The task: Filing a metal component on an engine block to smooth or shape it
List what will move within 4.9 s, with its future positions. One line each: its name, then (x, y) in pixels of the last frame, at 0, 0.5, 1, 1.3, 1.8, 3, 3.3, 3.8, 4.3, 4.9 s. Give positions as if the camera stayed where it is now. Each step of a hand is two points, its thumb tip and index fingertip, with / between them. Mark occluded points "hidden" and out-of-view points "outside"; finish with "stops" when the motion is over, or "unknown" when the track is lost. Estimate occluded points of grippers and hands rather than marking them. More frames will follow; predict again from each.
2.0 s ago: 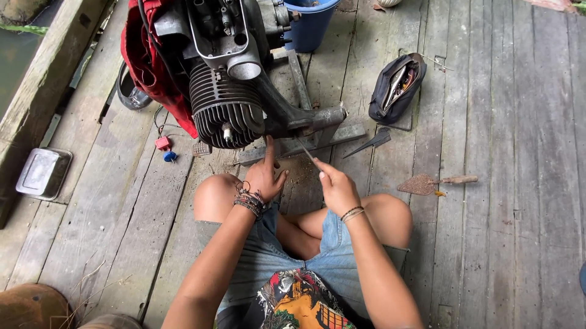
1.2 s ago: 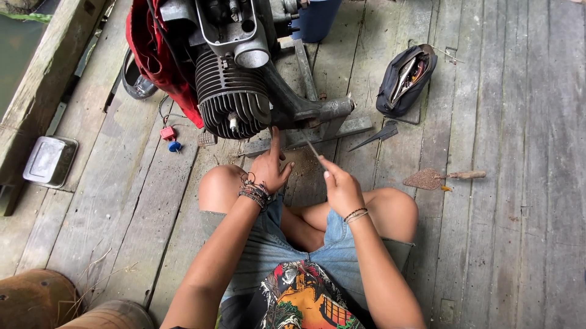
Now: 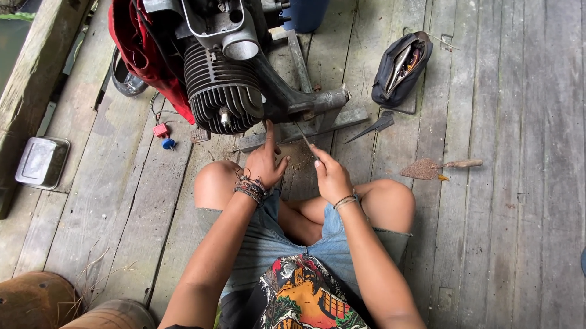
long metal file with orange handle: (313, 154) (307, 141) (301, 130) (305, 136) (306, 138) (309, 145) (314, 164) (310, 151) (305, 153) (310, 167)
right hand: (319, 164)/(311, 149) (305, 144)/(298, 131) (301, 133)/(295, 121) (311, 143)/(306, 131) (307, 139)/(303, 129) (311, 150)/(306, 138) (319, 176)/(315, 161) (314, 157)/(310, 145) (309, 161)/(306, 147) (315, 182)/(312, 173)

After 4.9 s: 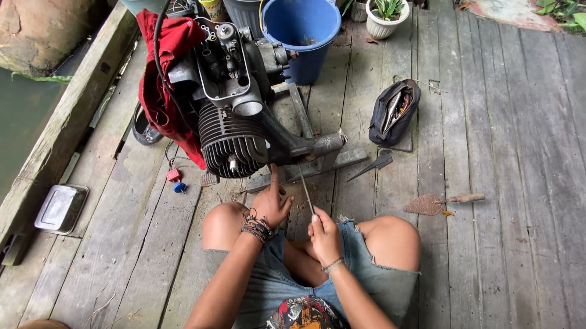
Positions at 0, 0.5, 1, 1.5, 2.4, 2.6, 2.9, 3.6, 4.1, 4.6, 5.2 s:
long metal file with orange handle: (309, 203) (311, 189) (309, 192) (312, 194) (314, 192) (316, 191) (314, 193) (314, 193) (315, 193) (315, 196) (315, 190)
right hand: (316, 217)/(311, 209) (318, 201)/(309, 200) (316, 200)/(305, 201) (319, 203)/(309, 205) (321, 200)/(316, 206) (324, 201)/(317, 206) (322, 204)/(316, 211) (322, 200)/(314, 207) (323, 199)/(317, 208) (324, 204)/(315, 211) (323, 194)/(317, 204)

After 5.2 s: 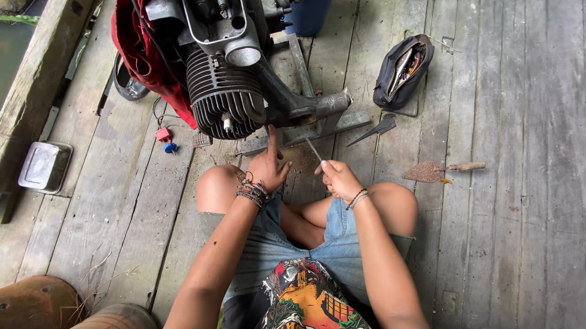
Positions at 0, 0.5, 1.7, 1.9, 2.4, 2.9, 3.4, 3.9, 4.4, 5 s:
long metal file with orange handle: (318, 157) (307, 165) (327, 152) (328, 151) (325, 153) (322, 161) (320, 163) (316, 160) (316, 152) (403, 135)
left hand: (288, 163)/(268, 127) (289, 162)/(269, 126) (290, 163)/(271, 126) (291, 163)/(272, 126) (290, 162)/(271, 126) (291, 162)/(272, 125) (291, 163)/(272, 125) (292, 163)/(273, 126) (292, 163)/(275, 127) (291, 158)/(291, 133)
right hand: (326, 162)/(318, 172) (316, 172)/(305, 178) (341, 169)/(341, 168) (343, 164)/(342, 165) (345, 166)/(342, 166) (344, 170)/(339, 171) (336, 172)/(333, 172) (335, 168)/(333, 167) (339, 156)/(336, 158) (405, 142)/(412, 140)

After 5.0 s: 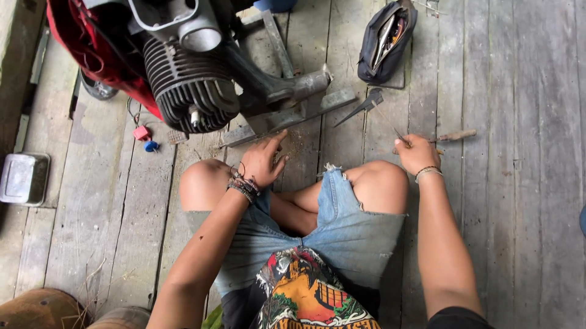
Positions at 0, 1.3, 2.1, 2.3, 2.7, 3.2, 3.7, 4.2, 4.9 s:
long metal file with orange handle: (399, 135) (413, 175) stops
black tapered flat scraper tool: (364, 105) (345, 97) (394, 82) (364, 120) (342, 129) (338, 149) (340, 155) (339, 148) (333, 143)
left hand: (285, 158)/(286, 132) (320, 126)/(314, 123) (369, 134)/(364, 117) (330, 115)/(327, 106) (323, 135)/(320, 125) (311, 155)/(310, 139) (306, 163)/(305, 150) (306, 166)/(304, 154) (304, 167)/(301, 156)
right hand: (397, 142)/(403, 141) (369, 111)/(371, 106) (384, 105)/(383, 108) (366, 144)/(365, 141) (348, 152)/(341, 145) (364, 169)/(358, 161) (363, 175)/(355, 162) (367, 172)/(356, 153) (359, 167)/(348, 151)

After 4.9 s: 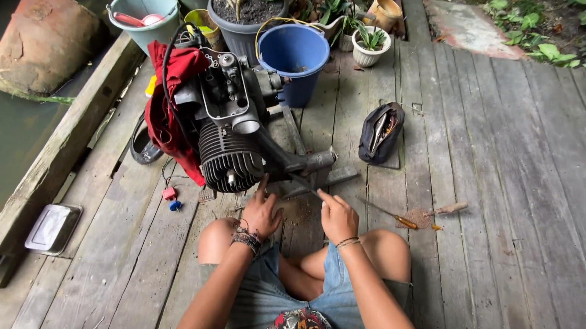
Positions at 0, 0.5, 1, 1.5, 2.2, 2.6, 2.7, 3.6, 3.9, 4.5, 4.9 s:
long metal file with orange handle: (389, 214) (389, 214) (389, 214) (389, 214) (389, 214) (384, 209) (384, 212) (315, 201) (297, 191) (312, 188) (299, 188)
black tapered flat scraper tool: (307, 186) (302, 197) (308, 198) (297, 206) (334, 202) (331, 208) (331, 208) hidden hidden hidden hidden
left hand: (280, 209)/(277, 199) (278, 211)/(273, 200) (276, 209)/(272, 197) (274, 208)/(272, 196) (274, 208)/(272, 197) (271, 202)/(269, 197) (272, 202)/(270, 198) (258, 208)/(256, 203) (261, 208)/(257, 204) (263, 206)/(258, 200) (269, 208)/(265, 200)
right hand: (329, 206)/(319, 191) (320, 214)/(311, 203) (328, 221)/(321, 205) (317, 225)/(309, 213) (344, 201)/(349, 196) (368, 207)/(370, 209) (368, 207)/(370, 209) (317, 205)/(317, 203) (298, 194)/(299, 190) (305, 184)/(305, 181) (302, 185)/(301, 185)

